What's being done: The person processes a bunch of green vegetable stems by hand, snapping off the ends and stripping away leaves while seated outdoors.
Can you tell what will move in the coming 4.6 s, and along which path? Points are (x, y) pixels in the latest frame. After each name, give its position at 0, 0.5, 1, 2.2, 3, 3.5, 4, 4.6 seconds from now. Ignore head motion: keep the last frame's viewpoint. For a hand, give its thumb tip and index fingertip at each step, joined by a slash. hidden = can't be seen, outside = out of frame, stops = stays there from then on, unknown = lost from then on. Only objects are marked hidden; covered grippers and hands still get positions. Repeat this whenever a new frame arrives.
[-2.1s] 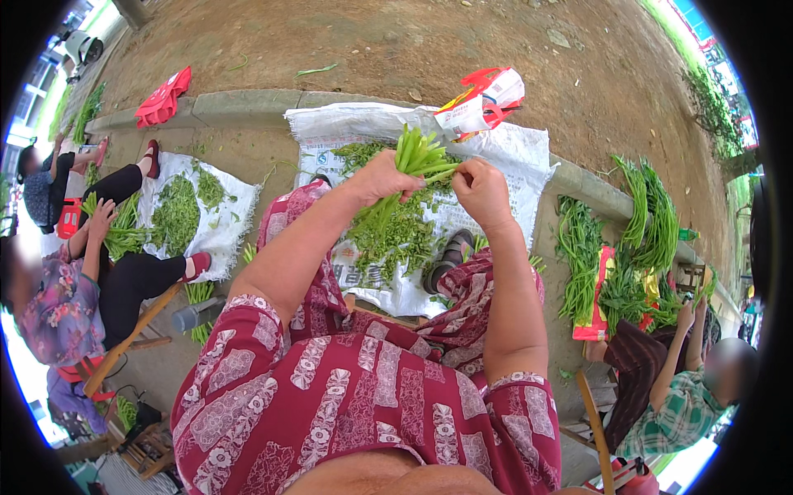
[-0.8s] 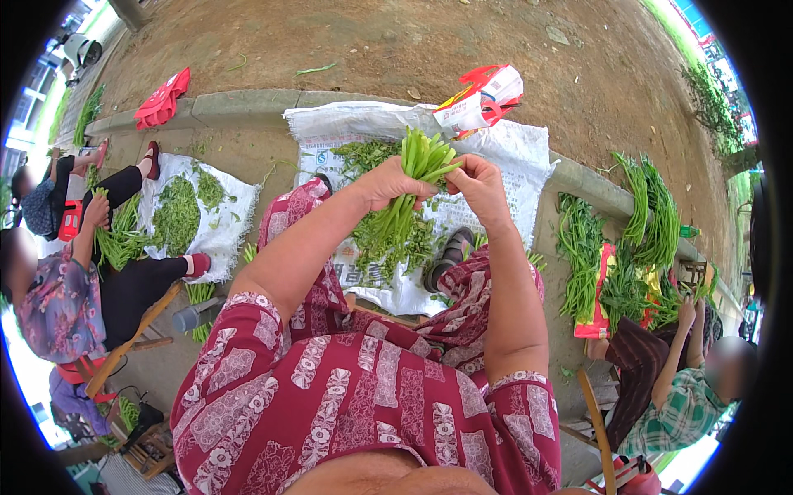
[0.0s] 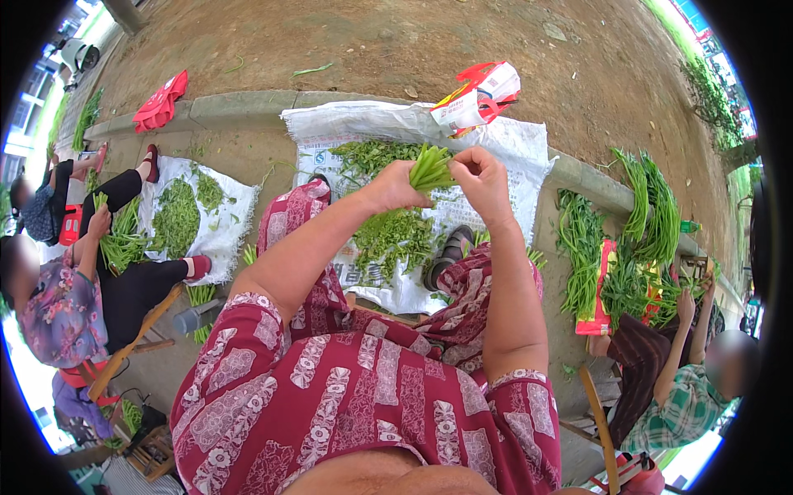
bunch of green vegetable stems: (423, 174) (412, 180) (406, 178) (400, 179) (397, 178) (402, 183) (401, 180) (389, 176)
left hand: (430, 203)/(433, 185) (422, 198)/(429, 189) (425, 173)/(430, 171) (417, 164)/(425, 164) (416, 154)/(419, 155) (428, 179)/(433, 166) (422, 185)/(431, 169) (411, 172)/(414, 168)
right hand: (453, 164)/(454, 165) (464, 168)/(464, 171) (465, 166)/(462, 164) (467, 165)/(464, 170) (433, 161)/(432, 168) (428, 165)/(433, 160) (439, 158)/(444, 154) (435, 168)/(442, 167)

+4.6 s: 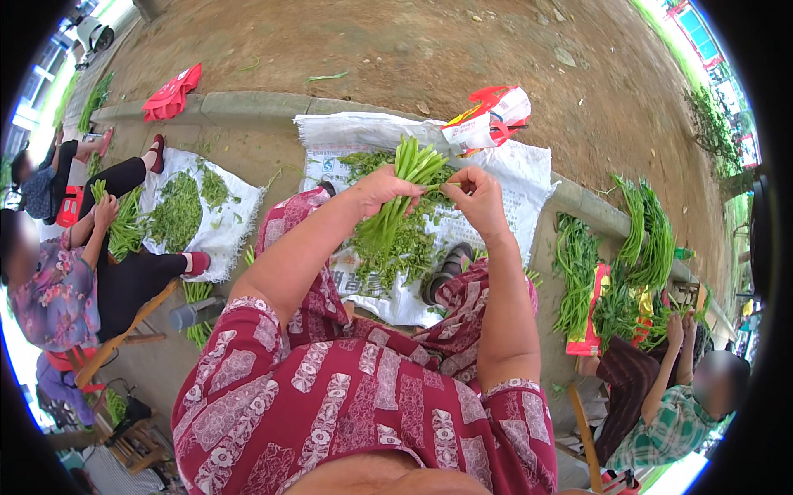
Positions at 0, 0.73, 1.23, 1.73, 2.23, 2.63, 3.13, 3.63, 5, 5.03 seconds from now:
bunch of green vegetable stems: (401, 191) (399, 180) (399, 187) (400, 172) (409, 177) (432, 171) (433, 178) (425, 177) (417, 178) (417, 178)
left hand: (423, 189)/(425, 185) (419, 181)/(416, 181) (422, 185)/(419, 181) (424, 162)/(422, 160) (432, 170)/(429, 167) (452, 173)/(448, 173) (453, 177)/(449, 177) (442, 178)/(439, 175) (441, 176)/(441, 168) (440, 176)/(440, 168)
right hand: (446, 187)/(453, 186) (445, 191)/(447, 191) (499, 169)/(496, 173) (454, 155)/(452, 153) (462, 171)/(460, 168) (473, 168)/(472, 166) (472, 170)/(472, 168) (477, 171)/(478, 171) (468, 161)/(463, 160) (468, 161)/(463, 160)

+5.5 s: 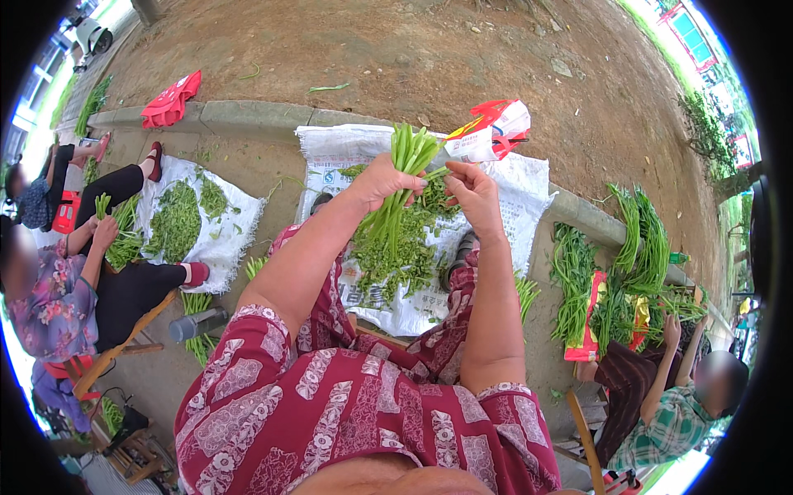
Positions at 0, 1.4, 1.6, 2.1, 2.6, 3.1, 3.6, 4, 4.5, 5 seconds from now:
left hand: (424, 184)/(422, 176) (409, 170)/(408, 166) (417, 171)/(415, 166) (421, 169)/(422, 165) (433, 185)/(435, 182) (436, 197)/(437, 188) (428, 190)/(425, 183) (422, 185)/(419, 179) (431, 190)/(429, 183) (423, 185)/(420, 179)
right hand: (447, 178)/(447, 165) (502, 158)/(495, 161) (526, 107)/(515, 112) (478, 171)/(474, 193) (447, 186)/(444, 187) (453, 179)/(453, 185) (457, 181)/(456, 179) (452, 196)/(452, 194) (490, 182)/(485, 181) (459, 191)/(458, 181)

